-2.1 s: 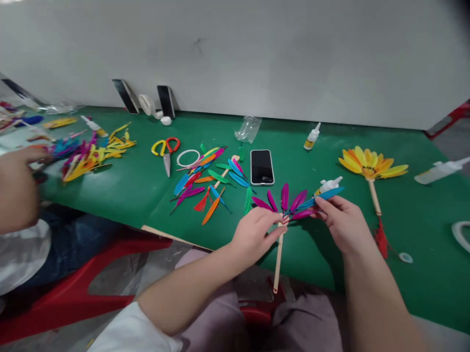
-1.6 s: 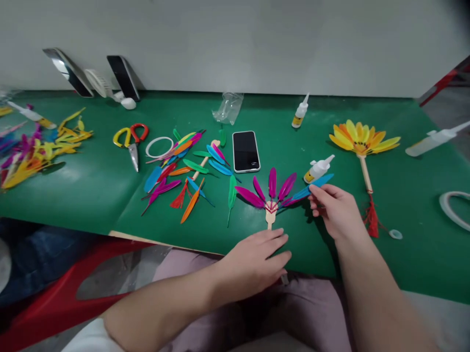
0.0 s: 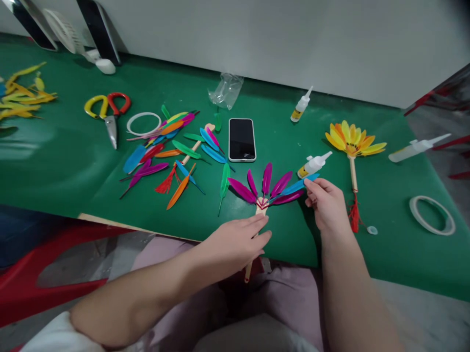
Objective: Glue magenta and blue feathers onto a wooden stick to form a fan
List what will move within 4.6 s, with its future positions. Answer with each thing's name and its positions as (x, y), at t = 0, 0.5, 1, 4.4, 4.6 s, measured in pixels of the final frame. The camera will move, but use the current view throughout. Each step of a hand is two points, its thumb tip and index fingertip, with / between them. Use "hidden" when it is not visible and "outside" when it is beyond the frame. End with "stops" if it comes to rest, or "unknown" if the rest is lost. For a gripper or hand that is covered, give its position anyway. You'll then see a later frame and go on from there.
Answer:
blue feather: (297, 186) (292, 189) (289, 189) (285, 192) (285, 192)
right hand: (305, 181)/(310, 187) (301, 182)/(304, 185) (298, 182)/(300, 186) (292, 185)/(297, 178) (292, 185)/(297, 177)

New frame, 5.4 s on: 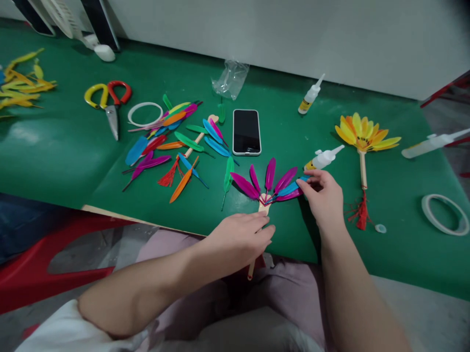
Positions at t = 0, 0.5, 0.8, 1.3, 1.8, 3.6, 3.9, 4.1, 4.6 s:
blue feather: (137, 151) (137, 151) (137, 151) (137, 151) (137, 151) (120, 139) (133, 143) (177, 151) (263, 181)
left hand: (270, 240)/(273, 231) (269, 241)/(272, 231) (267, 241)/(271, 232) (265, 227)/(273, 220) (198, 159)/(201, 157) (117, 146)/(124, 150) (129, 150)/(143, 153) (169, 162)/(176, 164) (243, 173)/(256, 171)
right hand: (299, 180)/(304, 172) (301, 179)/(305, 172) (315, 175)/(315, 172) (322, 173)/(324, 170) (318, 176)/(322, 173) unknown

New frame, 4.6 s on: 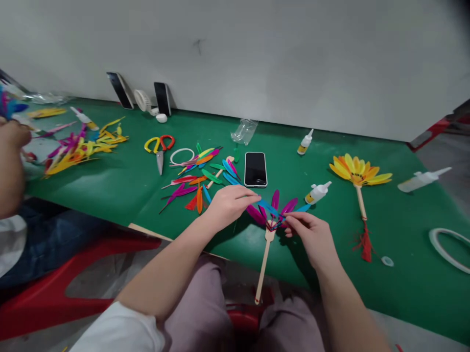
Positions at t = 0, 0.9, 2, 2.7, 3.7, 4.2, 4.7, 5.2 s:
blue feather: (269, 208) (255, 206) (259, 206) (263, 206) stops
left hand: (253, 201)/(263, 200) (249, 196)/(251, 177) (255, 198)/(261, 181) (259, 192)/(265, 180) (261, 198)/(267, 181) stops
right hand: (286, 217)/(284, 216) (308, 210)/(298, 211) (283, 221)/(278, 219) (285, 231)/(274, 226) (280, 231)/(270, 228) (280, 231)/(271, 228) (280, 232)/(271, 228) (289, 221)/(290, 220)

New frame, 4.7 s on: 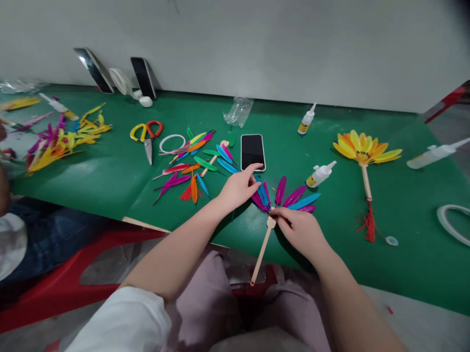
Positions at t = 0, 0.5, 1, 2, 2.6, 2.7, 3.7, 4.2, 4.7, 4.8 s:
left hand: (259, 184)/(264, 166) (259, 183)/(263, 166) (252, 181)/(257, 171) (254, 177)/(259, 172) (254, 178)/(259, 174) (254, 179)/(259, 174) (257, 182)/(262, 184) stops
right hand: (280, 217)/(270, 214) (289, 206)/(290, 205) (294, 202)/(297, 206) (279, 211)/(269, 214) (280, 212)/(272, 209) (281, 215)/(270, 210) (280, 216)/(269, 213) (284, 216)/(275, 218) stops

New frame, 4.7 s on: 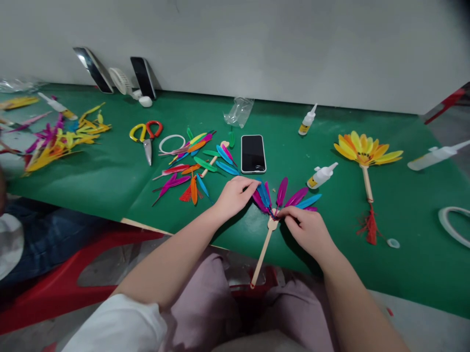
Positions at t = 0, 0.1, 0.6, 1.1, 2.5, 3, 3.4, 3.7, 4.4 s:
green feather: (205, 164) (205, 164) (205, 164) hidden (267, 195) (267, 190) (266, 190) (269, 190) (256, 178)
left hand: (258, 183)/(263, 185) (258, 183)/(263, 185) (253, 179)/(258, 179) (241, 175)/(246, 172) (269, 182)/(278, 175) (266, 175)/(276, 169) (267, 174)/(276, 168) (270, 175)/(282, 167) (254, 161)/(251, 148)
right hand: (287, 216)/(276, 216) (288, 217)/(278, 218) (295, 206)/(299, 209) (290, 212)/(290, 213) (289, 207)/(284, 212) (283, 214)/(277, 215) (286, 217)/(274, 213) (286, 217)/(273, 213) (283, 219)/(271, 214)

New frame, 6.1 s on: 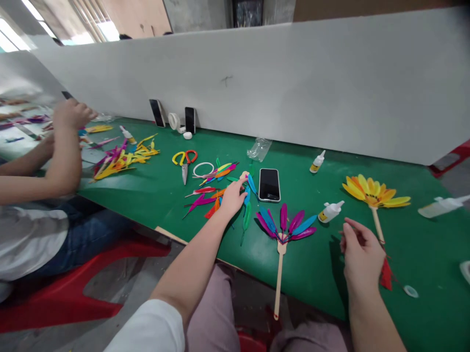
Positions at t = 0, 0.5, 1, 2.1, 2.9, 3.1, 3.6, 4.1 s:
small glue bottle with yellow label: (330, 212) (333, 209) (319, 198) (299, 221) (296, 221) (296, 221) (295, 221) (301, 220)
left hand: (245, 193)/(248, 179) (256, 195)/(262, 190) stops

